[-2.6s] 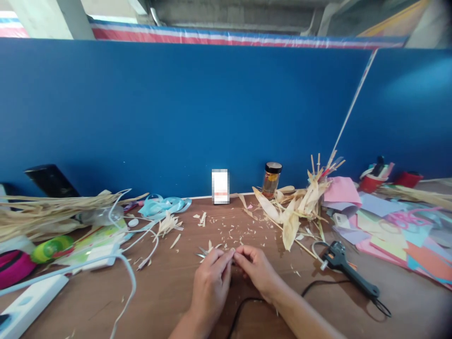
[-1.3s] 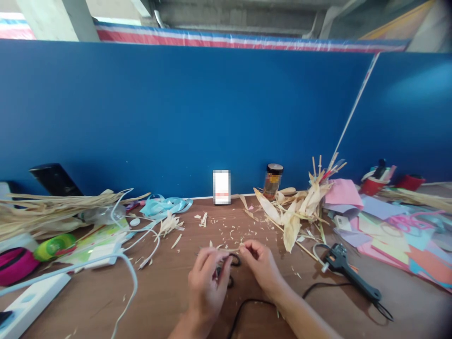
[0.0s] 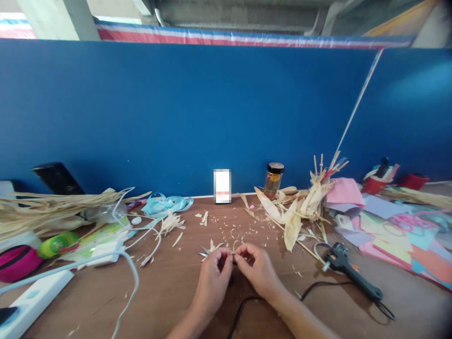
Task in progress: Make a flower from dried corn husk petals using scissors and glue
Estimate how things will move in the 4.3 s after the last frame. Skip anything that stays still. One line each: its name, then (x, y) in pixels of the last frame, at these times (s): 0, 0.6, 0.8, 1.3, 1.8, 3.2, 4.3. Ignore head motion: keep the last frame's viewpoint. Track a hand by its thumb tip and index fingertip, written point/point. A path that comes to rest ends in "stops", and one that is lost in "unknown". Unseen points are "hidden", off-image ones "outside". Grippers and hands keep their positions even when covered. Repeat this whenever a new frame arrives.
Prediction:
left hand: (232, 255)/(235, 258) (231, 255)/(231, 256) (232, 256)/(235, 253) (232, 258)/(234, 261) (224, 250)/(217, 239) (230, 256)/(233, 259) (232, 257)/(236, 256)
right hand: (237, 255)/(236, 259) (235, 257)/(235, 260) (236, 255)/(235, 258) (236, 251)/(238, 258) (235, 253)/(237, 259) (245, 244)/(243, 251) (244, 246)/(241, 252)

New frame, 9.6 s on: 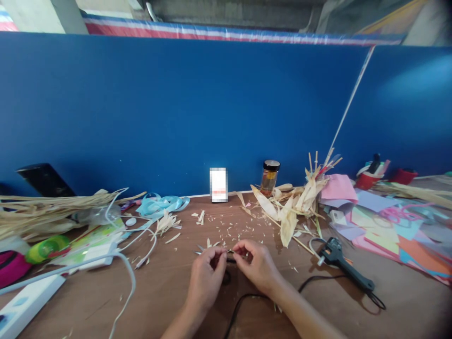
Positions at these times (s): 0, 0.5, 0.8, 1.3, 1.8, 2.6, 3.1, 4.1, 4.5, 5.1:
left hand: (226, 253)/(230, 253) (227, 256)/(229, 257) (227, 255)/(230, 257) (229, 258)/(233, 249) (227, 256)/(231, 251) (228, 251)/(229, 249) (228, 252)/(229, 253) (235, 256)/(233, 264) (235, 258)/(234, 263) (237, 259)/(238, 263)

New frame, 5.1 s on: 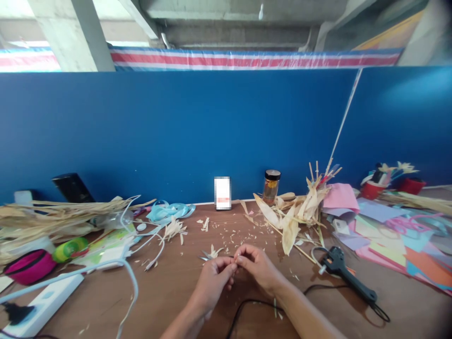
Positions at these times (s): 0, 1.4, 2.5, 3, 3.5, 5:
thin corn husk strip: (234, 263) (204, 234) (199, 233) (195, 233) (200, 234) (210, 254)
black-handled scissors: (220, 265) (220, 265) (220, 265) (219, 264) (219, 257) (236, 249)
left hand: (239, 263)/(240, 267) (204, 240)/(205, 236) (201, 240)/(201, 236) (194, 235)/(195, 231) (201, 237)/(203, 236) (209, 255)/(211, 259)
right hand: (237, 258)/(237, 260) (239, 318)/(224, 308) unknown

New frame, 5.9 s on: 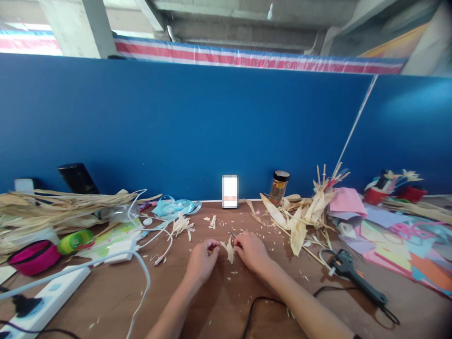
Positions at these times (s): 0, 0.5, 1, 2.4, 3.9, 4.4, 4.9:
thin corn husk strip: (220, 246) (226, 248) (230, 253) (232, 252) hidden (233, 261) (234, 263)
small corn husk flower: (229, 249) (232, 246) (236, 241) stops
left hand: (218, 248)/(221, 247) (230, 249)/(229, 242) (232, 250)/(232, 255) (234, 249)/(235, 253) stops
right hand: (237, 246)/(235, 246) (243, 246)/(240, 248) (239, 243)/(237, 240) (234, 248)/(239, 248) (230, 259)/(238, 254) (231, 256)/(236, 257) (231, 256)/(237, 253)

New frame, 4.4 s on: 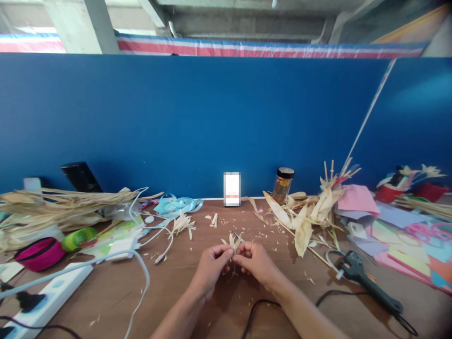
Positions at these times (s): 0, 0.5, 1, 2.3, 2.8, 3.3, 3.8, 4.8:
right hand: (232, 256)/(237, 257) (232, 256)/(239, 253) (232, 256)/(240, 254) (235, 250)/(238, 252) (237, 245)/(236, 251) stops

